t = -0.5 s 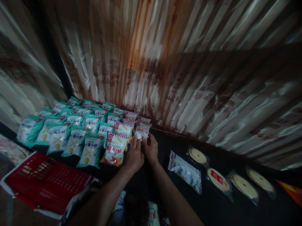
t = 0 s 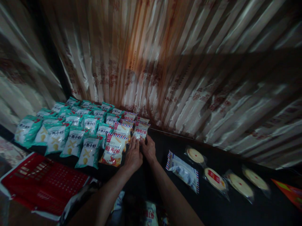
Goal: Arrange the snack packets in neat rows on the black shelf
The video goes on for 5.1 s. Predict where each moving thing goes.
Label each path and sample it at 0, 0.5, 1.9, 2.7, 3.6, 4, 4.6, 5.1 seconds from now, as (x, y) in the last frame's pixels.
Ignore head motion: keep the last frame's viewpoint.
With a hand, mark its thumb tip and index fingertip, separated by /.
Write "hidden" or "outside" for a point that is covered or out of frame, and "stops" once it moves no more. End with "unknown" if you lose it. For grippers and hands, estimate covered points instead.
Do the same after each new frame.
left hand: (138, 153)/(139, 140) (138, 153)/(138, 139) (110, 145)/(109, 133) (95, 151)/(89, 139) (97, 149)/(90, 139) (97, 149)/(88, 138) (114, 151)/(115, 140) (117, 149)/(117, 138)
right hand: (142, 138)/(143, 134) (142, 138)/(146, 133) (127, 147)/(129, 137) (111, 149)/(112, 138) (115, 152)/(125, 143) (115, 153)/(126, 143) (128, 147)/(127, 140) (129, 145)/(128, 140)

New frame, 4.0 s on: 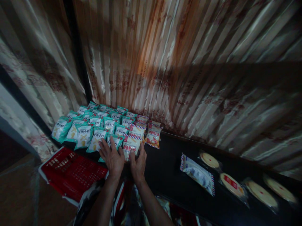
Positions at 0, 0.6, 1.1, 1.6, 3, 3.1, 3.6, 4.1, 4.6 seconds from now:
left hand: (118, 147)/(111, 137) (132, 149)/(132, 140) (135, 148)/(135, 139) (135, 146)/(136, 139) (145, 160)/(151, 155) (145, 162)/(152, 157) (153, 188)/(158, 177) outside/(152, 212) outside/(135, 212)
right hand: (133, 151)/(142, 144) (144, 147)/(142, 141) (145, 145)/(142, 141) (145, 143)/(142, 139) (156, 158)/(150, 153) (156, 160)/(151, 155) (160, 181)/(153, 173) (155, 225)/(151, 205) outside

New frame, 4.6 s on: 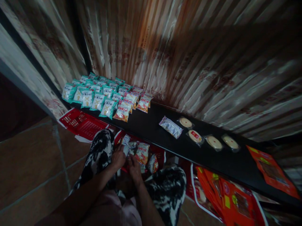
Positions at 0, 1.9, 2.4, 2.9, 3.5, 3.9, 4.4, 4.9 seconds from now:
red and white snack packet with striped edges: (132, 149) (133, 152) (129, 154) (130, 155) (131, 155) (134, 155) stops
left hand: (122, 154)/(126, 146) (129, 152)/(131, 150) (129, 151)/(132, 150) (130, 149)/(131, 149) (127, 152)/(130, 151) (126, 156)/(134, 152) stops

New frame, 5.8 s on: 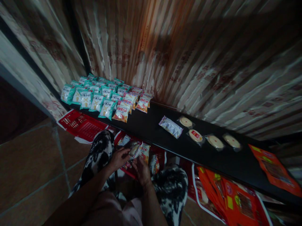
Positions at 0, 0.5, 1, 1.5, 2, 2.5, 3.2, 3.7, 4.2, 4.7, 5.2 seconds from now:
red and white snack packet with striped edges: (134, 153) (133, 153) (132, 153) (130, 153) (130, 152) (130, 152) (130, 155) (129, 159) (128, 159) (128, 160) (128, 157)
left hand: (129, 156)/(131, 151) (128, 157)/(130, 153) (129, 156)/(129, 156) (127, 152)/(127, 154) (126, 150)/(125, 148) (125, 148)/(127, 148) (126, 150)/(129, 150) (127, 150)/(128, 150) stops
right hand: (139, 157)/(138, 157) (137, 159)/(137, 155) (137, 158)/(137, 156) (136, 158)/(135, 155) (133, 159)/(132, 155) (133, 160)/(138, 152) (134, 160)/(139, 152) (136, 161)/(138, 153) (136, 162)/(136, 153) stops

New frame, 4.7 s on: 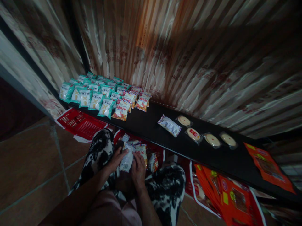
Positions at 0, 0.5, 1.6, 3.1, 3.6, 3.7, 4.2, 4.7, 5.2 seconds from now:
red and white snack packet with striped edges: (127, 158) (128, 155) (132, 154) (135, 152) (137, 149) (138, 147) (140, 139) (147, 125) (146, 119)

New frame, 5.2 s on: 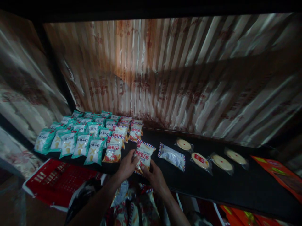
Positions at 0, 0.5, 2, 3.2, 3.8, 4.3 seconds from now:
red and white snack packet with striped edges: (143, 157) (141, 151) (137, 140) (135, 137) stops
left hand: (139, 157)/(138, 153) (137, 153)/(135, 149) (133, 150)/(131, 141) (133, 150)/(131, 139) (132, 149)/(130, 138) (132, 147)/(130, 138)
right hand: (143, 165)/(142, 159) (141, 159)/(141, 154) (138, 147)/(138, 144) (137, 144)/(140, 137) (136, 142)/(141, 136) (135, 142)/(141, 136)

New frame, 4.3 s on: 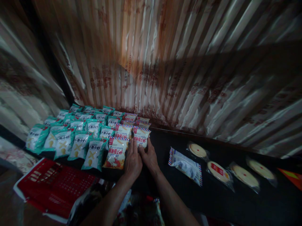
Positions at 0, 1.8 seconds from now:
right hand: (141, 146)/(148, 138) (153, 132)/(146, 132)

